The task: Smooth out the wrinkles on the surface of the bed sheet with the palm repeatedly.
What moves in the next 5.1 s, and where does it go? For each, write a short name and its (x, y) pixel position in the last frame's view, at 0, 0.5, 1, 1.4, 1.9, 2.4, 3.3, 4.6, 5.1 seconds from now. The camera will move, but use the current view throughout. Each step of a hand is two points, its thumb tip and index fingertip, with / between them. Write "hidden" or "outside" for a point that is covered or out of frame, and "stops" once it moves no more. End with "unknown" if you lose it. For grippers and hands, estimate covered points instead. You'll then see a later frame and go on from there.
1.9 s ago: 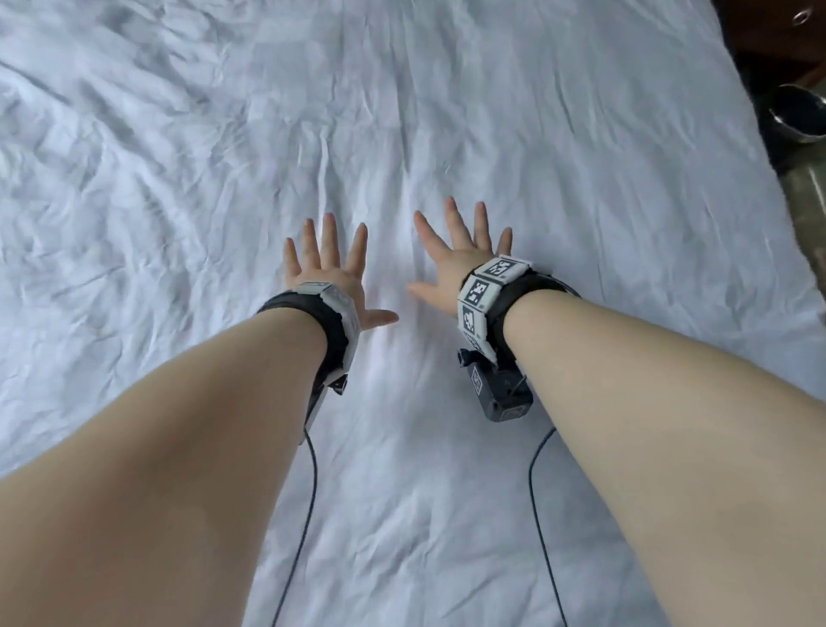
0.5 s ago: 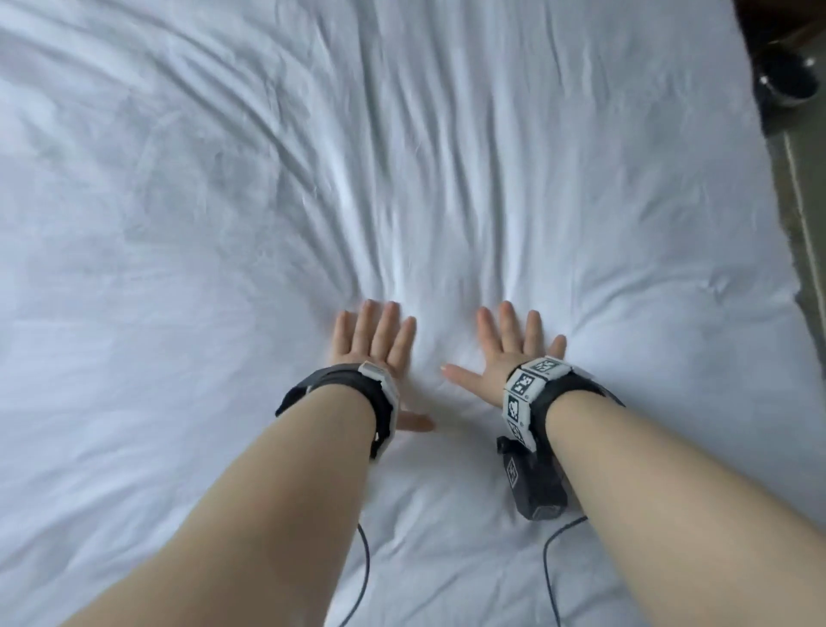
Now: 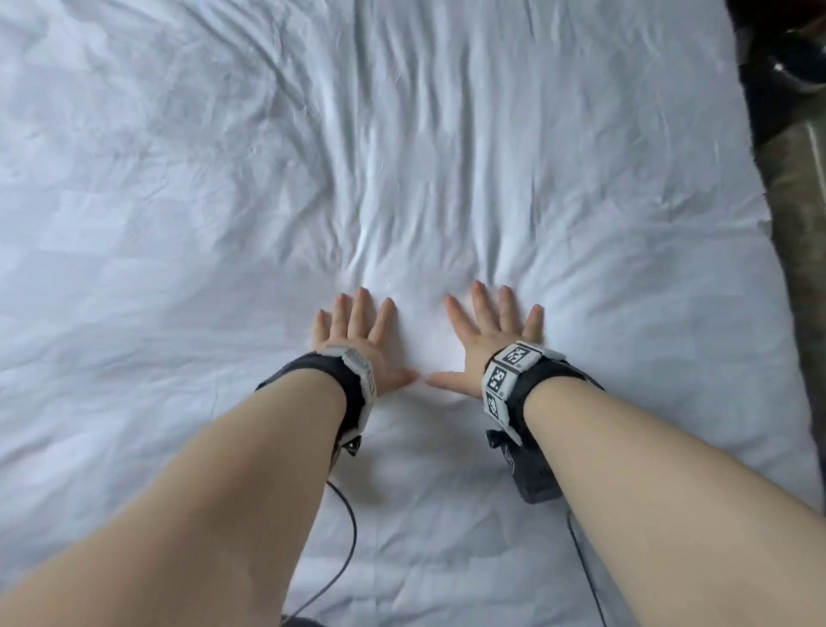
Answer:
white bed sheet: (387, 259) (356, 380) (197, 439) (236, 483) (359, 410) (507, 349) (530, 432) (629, 356) (588, 338)
left hand: (418, 377)/(386, 299) (387, 565)/(349, 455) (203, 612)/(160, 516) outside/(238, 549) (333, 473)/(270, 386) (506, 372)/(443, 306) (612, 560)/(540, 457) (673, 442)/(578, 402) (692, 439)/(586, 385)
right hand: (422, 380)/(449, 298) (422, 567)/(444, 453) (341, 498)/(371, 419) outside/(300, 528) (468, 398)/(502, 309) (513, 335)/(506, 271) (619, 527)/(621, 421) (689, 370)/(671, 287) (665, 393)/(615, 308)

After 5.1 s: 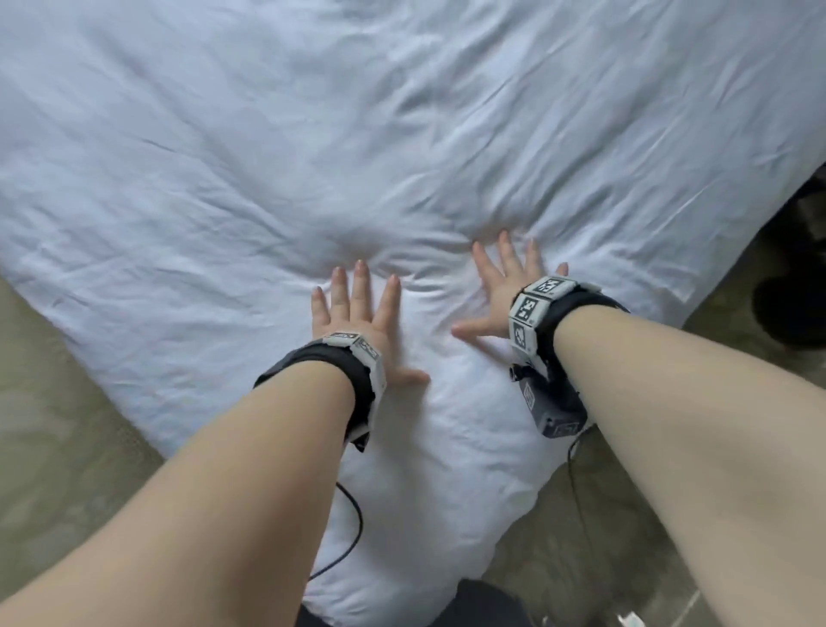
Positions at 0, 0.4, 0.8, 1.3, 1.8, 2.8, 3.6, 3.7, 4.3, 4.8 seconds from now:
white bed sheet: (413, 220) (429, 264) (530, 191) (510, 101) (463, 130) (592, 136) outside outside outside (650, 23)
left hand: (429, 378)/(390, 274) (474, 419)/(401, 313) (525, 443)/(467, 394) (522, 186)/(450, 110) (499, 180)/(424, 112) (657, 312)/(597, 238) outside outside (590, 72)/(512, 26) (661, 108)/(587, 62)
right hand: (447, 334)/(475, 246) (467, 384)/(474, 279) (597, 407)/(554, 335) (563, 129)/(569, 34) (477, 157)/(474, 91) (698, 268)/(650, 194) outside outside (577, 54)/(549, 3) (651, 98)/(620, 42)

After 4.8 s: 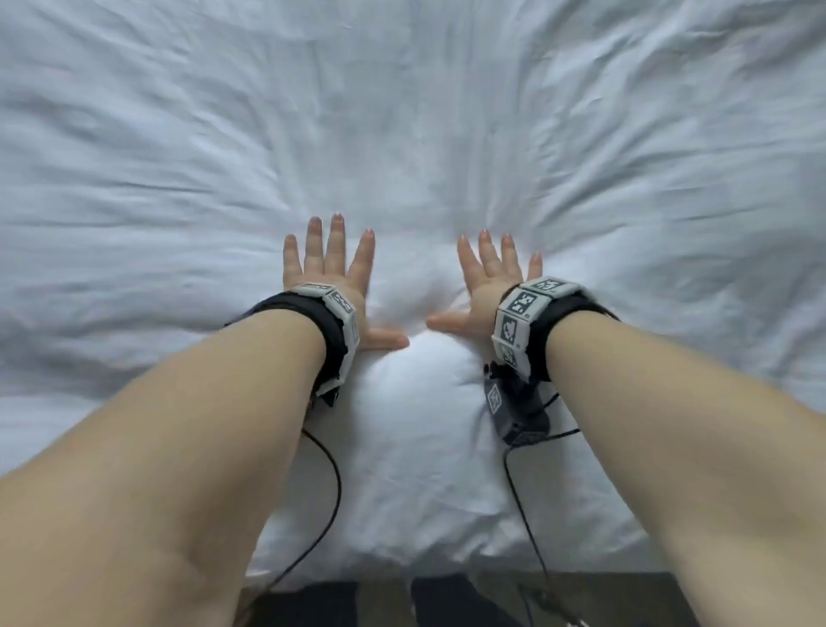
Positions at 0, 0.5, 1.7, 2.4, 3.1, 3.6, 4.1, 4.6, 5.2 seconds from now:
white bed sheet: (413, 233) (483, 309) (571, 177) (593, 225) (634, 311) (733, 213) (733, 213) (766, 184) outside
left hand: (412, 339)/(366, 227) (476, 504)/(423, 376) (621, 203)/(572, 115) (645, 306)/(597, 206) (682, 522)/(673, 407) outside outside (805, 229)/(754, 135) outside/(814, 276)
right hand: (426, 321)/(460, 237) (509, 498)/(518, 376) (634, 182)/(661, 124) (676, 305)/(688, 228) (784, 524)/(765, 413) outside outside (814, 200)/(816, 135) outside

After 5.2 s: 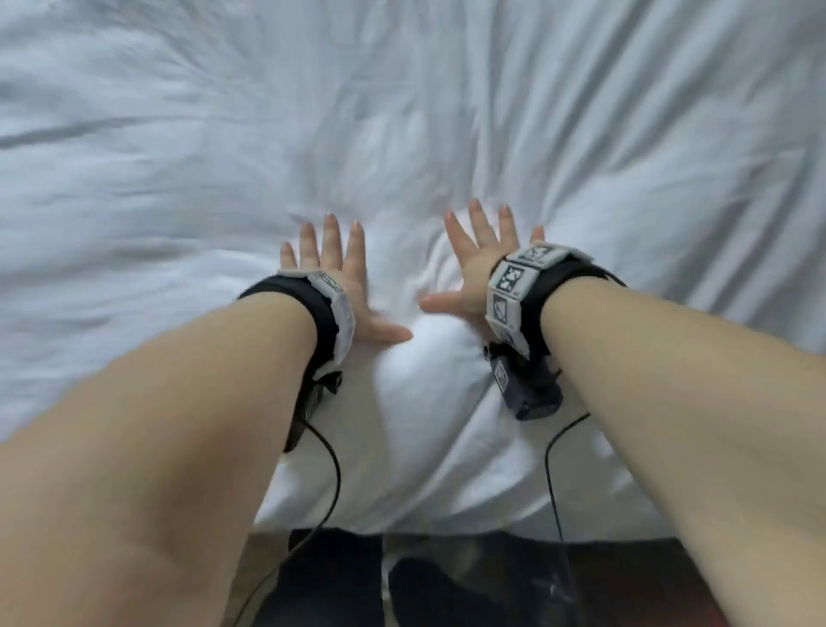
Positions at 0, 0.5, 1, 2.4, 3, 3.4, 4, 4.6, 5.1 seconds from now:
white bed sheet: (413, 220) (467, 310) (591, 126) outside (683, 9) (678, 148) (760, 221) (740, 248) (677, 241)
left hand: (410, 338)/(357, 222) (439, 414)/(408, 332) (598, 382)/(609, 148) outside (696, 281)/(697, 179) (683, 409)/(701, 291) (758, 446)/(780, 339) (741, 516)/(784, 458) (683, 523)/(730, 432)
right hand: (417, 299)/(451, 208) (501, 462)/(520, 342) (730, 480)/outside outside (735, 288)/(774, 224) (706, 381)/(761, 322) (783, 390)/outside outside (774, 502)/(787, 429)

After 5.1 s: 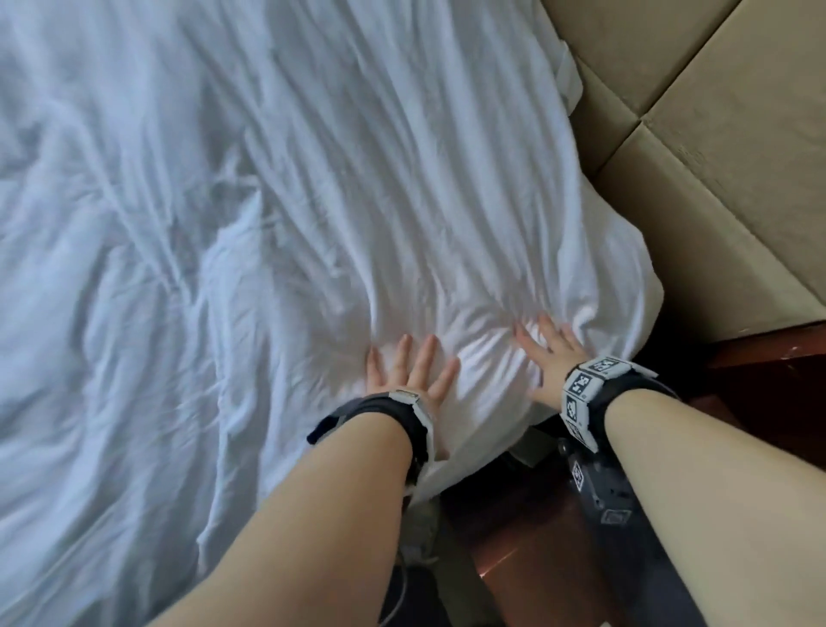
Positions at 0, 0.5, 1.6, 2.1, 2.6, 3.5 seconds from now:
white bed sheet: (284, 246) outside (112, 272) outside outside (200, 1)
left hand: (450, 450)/(459, 353) (206, 186)/(154, 86) (266, 360)/(271, 332) (41, 317)/(40, 291) (34, 128)/outside (319, 18)/outside
right hand: (530, 387)/(515, 324) (375, 168)/(376, 86) (339, 332)/(338, 290) (124, 237)/(127, 209) (75, 42)/outside outside

